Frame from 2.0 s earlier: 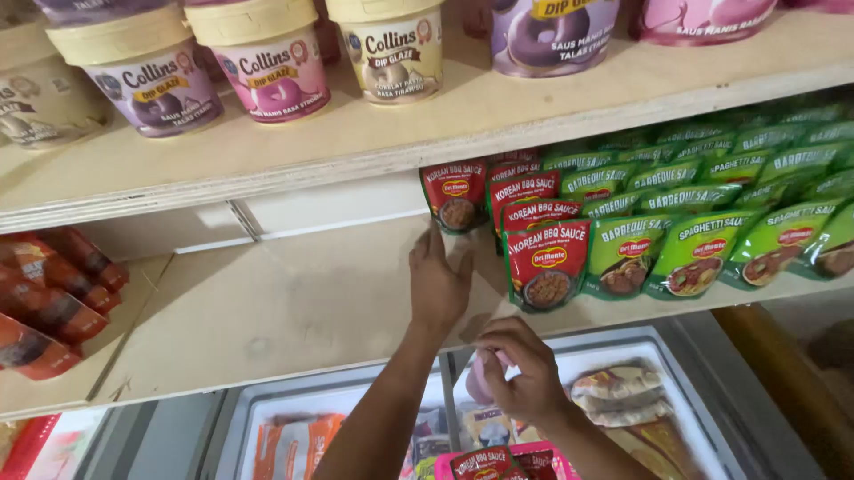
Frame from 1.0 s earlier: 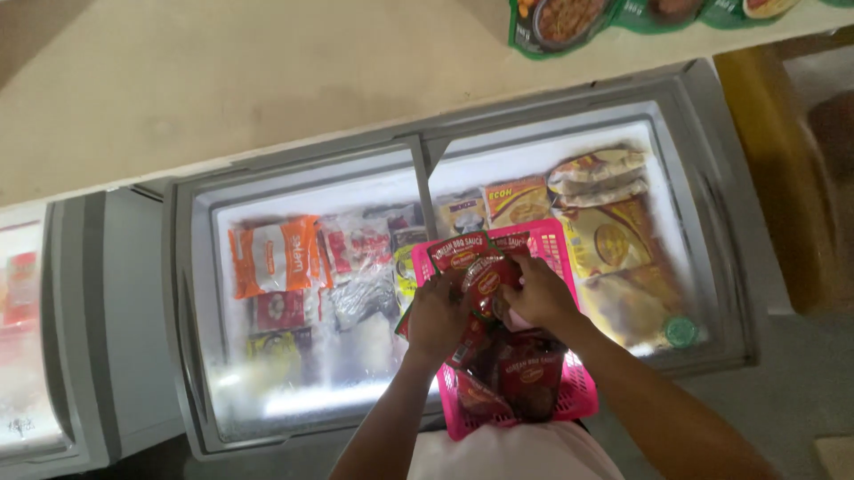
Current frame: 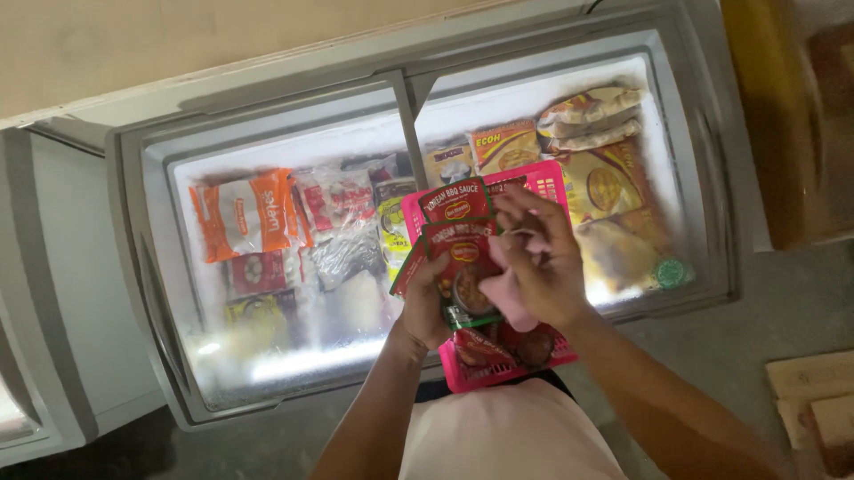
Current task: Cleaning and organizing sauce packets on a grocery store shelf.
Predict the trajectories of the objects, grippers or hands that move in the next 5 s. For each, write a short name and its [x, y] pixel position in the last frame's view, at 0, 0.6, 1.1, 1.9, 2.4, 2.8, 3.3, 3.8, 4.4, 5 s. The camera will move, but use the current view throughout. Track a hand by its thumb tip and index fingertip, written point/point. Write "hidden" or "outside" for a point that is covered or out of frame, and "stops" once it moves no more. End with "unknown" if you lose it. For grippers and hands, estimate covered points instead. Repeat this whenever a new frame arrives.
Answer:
pink cleaning cloth: [511, 291] [439, 259] [482, 270] [449, 289] [456, 276] [445, 276] [447, 282] [480, 212] [444, 238] [434, 244]
red Korean BBQ sauce pouch: [463, 271] [460, 308] [428, 262] [426, 273] [414, 256] [407, 242] [446, 289] [463, 286] [449, 280] [429, 251]
left hand: [450, 263]/[489, 246] [452, 275]/[485, 280] [426, 275]/[471, 247] [411, 253]/[453, 242] [405, 247]/[439, 245] [411, 254]/[431, 249] [437, 264]/[464, 240] [450, 250]/[459, 230] [412, 259]/[463, 228] [400, 226]/[459, 226]
right hand: [507, 239]/[517, 194] [446, 280]/[429, 260] [461, 299]/[479, 254] [457, 307]/[470, 280] [467, 307]/[445, 278] [459, 302]/[445, 283] [469, 248]/[469, 238] [485, 249]/[493, 233] [468, 268]/[458, 239] [458, 311]/[426, 280]

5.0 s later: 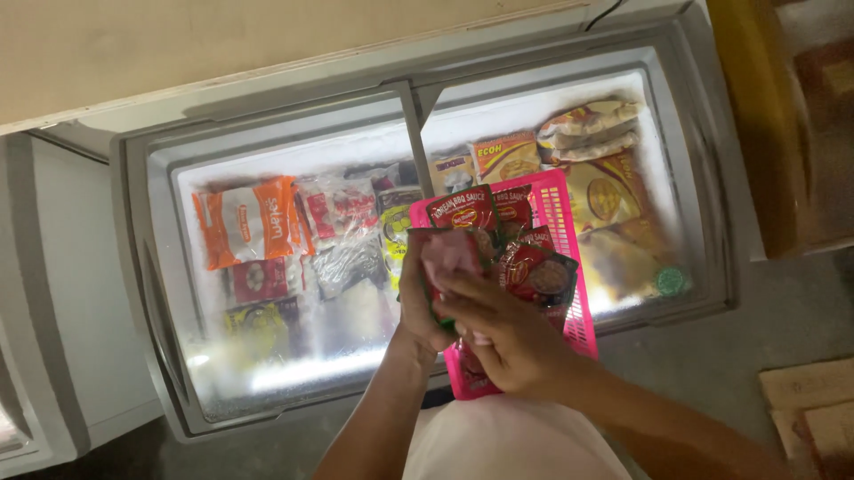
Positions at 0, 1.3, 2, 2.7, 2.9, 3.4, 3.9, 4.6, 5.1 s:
pink cleaning cloth: [452, 259] [571, 201] [513, 168] [504, 171] [503, 176] [506, 174] [505, 175] [513, 182] [523, 235]
red Korean BBQ sauce pouch: [443, 267] [494, 195] outside outside outside outside outside outside outside
left hand: [416, 242]/[472, 243] [409, 165]/[439, 157] outside outside outside outside outside outside [522, 156]/[516, 110]
right hand: [476, 324]/[445, 294] [539, 183]/[529, 186] [483, 167]/[488, 153] [473, 171]/[481, 159] [473, 176]/[479, 165] [478, 175]/[490, 164] [477, 180]/[486, 166] [481, 185]/[489, 173] [518, 233]/[518, 223]

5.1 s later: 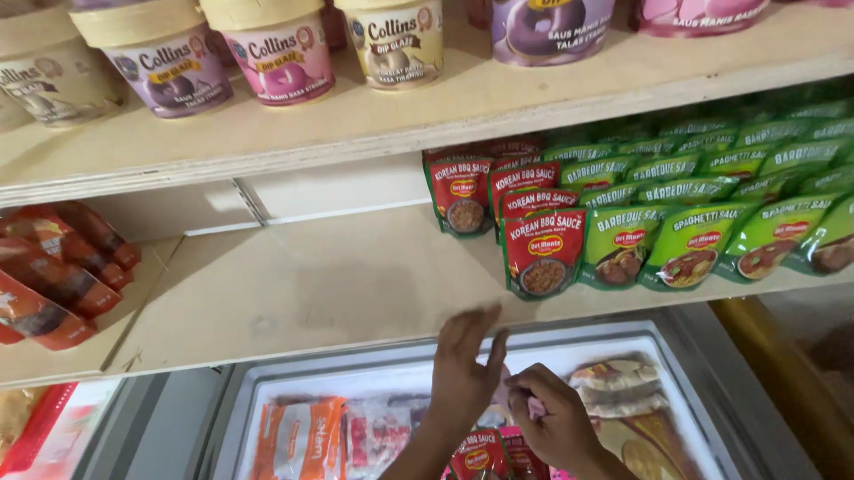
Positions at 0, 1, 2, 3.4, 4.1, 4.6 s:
pink cleaning cloth: [518, 397] [515, 432] [498, 405] [545, 440] [501, 410] [506, 423]
red Korean BBQ sauce pouch: [478, 456] [468, 414] [481, 439] [484, 425] [462, 411] [470, 415]
left hand: [505, 336]/[497, 308] [475, 432]/[449, 405] [444, 424]/[482, 412] [434, 406]/[477, 399] [452, 399]/[473, 401] [460, 400]/[482, 408]
right hand: [514, 396]/[512, 387] [508, 429]/[510, 413] [514, 399]/[511, 396] [550, 430]/[545, 409] [493, 469]/[488, 424] [494, 457]/[495, 447]

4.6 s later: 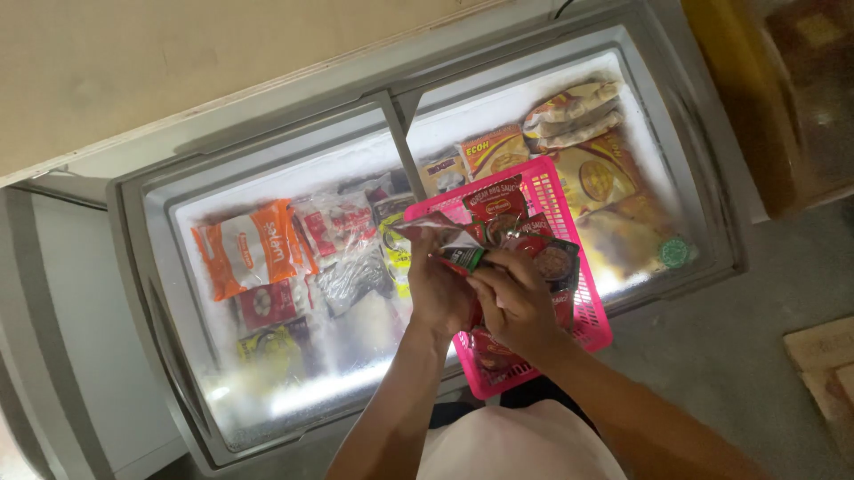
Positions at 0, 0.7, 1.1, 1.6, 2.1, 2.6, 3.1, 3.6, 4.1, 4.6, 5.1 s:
pink cleaning cloth: [484, 244] [494, 262] [467, 296] [468, 312] [481, 312] [493, 312] [503, 311] hidden hidden hidden [493, 285]
red Korean BBQ sauce pouch: [440, 244] [436, 262] [425, 256] [425, 252] [430, 245] [454, 252] [455, 242] [449, 234] [448, 236] [453, 239] [457, 250]
left hand: [424, 229]/[452, 232] [409, 236]/[440, 245] [389, 233]/[423, 236] [401, 239]/[446, 241] [401, 237]/[463, 237] [458, 242]/[455, 239] [445, 236]/[463, 223] [441, 223]/[454, 213] [434, 220]/[457, 214] [437, 225]/[465, 218] [438, 228]/[466, 218]
right hand: [474, 282]/[475, 272] [466, 323]/[449, 307] [504, 296]/[489, 282] [481, 301]/[454, 280] [468, 307]/[452, 289] [480, 275]/[486, 267] [494, 265]/[499, 266] [482, 283]/[483, 267] [486, 285]/[475, 271] [474, 290]/[470, 279] [506, 270]/[503, 241]

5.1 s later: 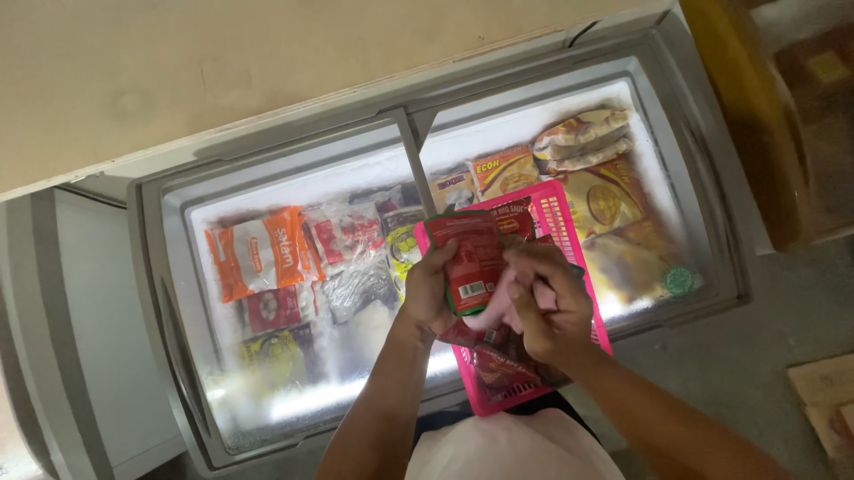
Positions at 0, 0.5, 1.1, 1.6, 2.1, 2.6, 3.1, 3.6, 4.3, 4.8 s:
pink cleaning cloth: [504, 299] [524, 236] [482, 250] [515, 188] [563, 211] [551, 195] [470, 229] [492, 246] [556, 231] [621, 173]
red Korean BBQ sauce pouch: [467, 263] [487, 286] [460, 256] [509, 254] [509, 248] [470, 250] [463, 263] [455, 245] [485, 246] [519, 193]
left hand: [451, 240]/[478, 232] [446, 249]/[488, 242] [434, 244]/[485, 238] [490, 244]/[445, 217] [463, 250]/[484, 260] [451, 237]/[462, 230] [434, 246]/[456, 253] [427, 237]/[454, 242] [452, 245]/[460, 223] [452, 175]/[461, 150]
right hand: [517, 285]/[517, 257] [525, 235]/[520, 189] [469, 323]/[453, 287] [548, 257]/[513, 241] [603, 202]/[594, 196] [554, 226]/[548, 207] [517, 241]/[508, 229] [478, 295]/[479, 291] [516, 215]/[519, 214] [582, 128]/[576, 122]

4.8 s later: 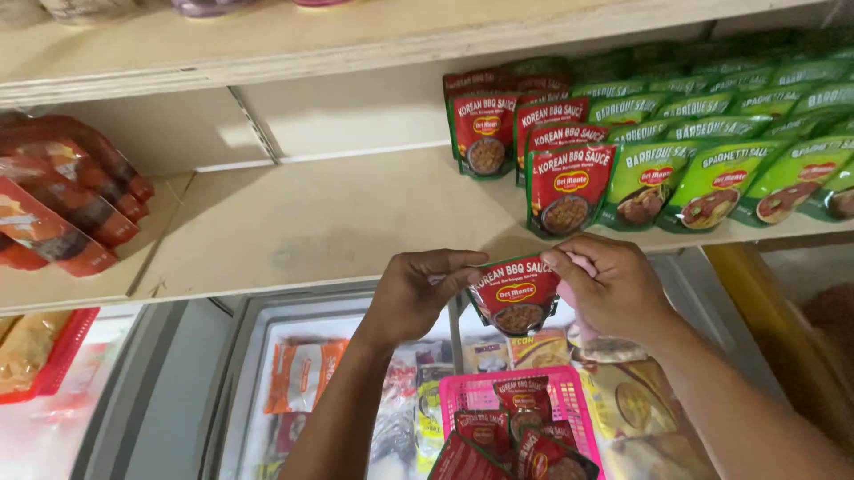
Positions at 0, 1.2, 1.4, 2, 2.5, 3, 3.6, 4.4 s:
pink cleaning cloth: [578, 289] [558, 192] [552, 162] [545, 167] [559, 247] [522, 342] [528, 394] [544, 429]
red Korean BBQ sauce pouch: [515, 293] [462, 175] [460, 160] [466, 166] [469, 163] [480, 171] [481, 170] [485, 148]
red Korean BBQ sauce pouch: [554, 460] hidden hidden hidden hidden hidden hidden [510, 413]
left hand: [475, 275]/[482, 264] [424, 132]/[428, 125] [415, 121]/[422, 113] [445, 143]/[410, 117] [469, 191]/[429, 160] [480, 196]/[442, 160] [479, 203]/[444, 165] [509, 380]/[504, 375]
right hand: [551, 261]/[552, 259] [500, 139]/[506, 134] [488, 118]/[495, 105] [481, 95]/[493, 81] [482, 229]/[492, 213] [495, 355]/[497, 336] [506, 405]/[511, 393] [516, 393]/[516, 386]

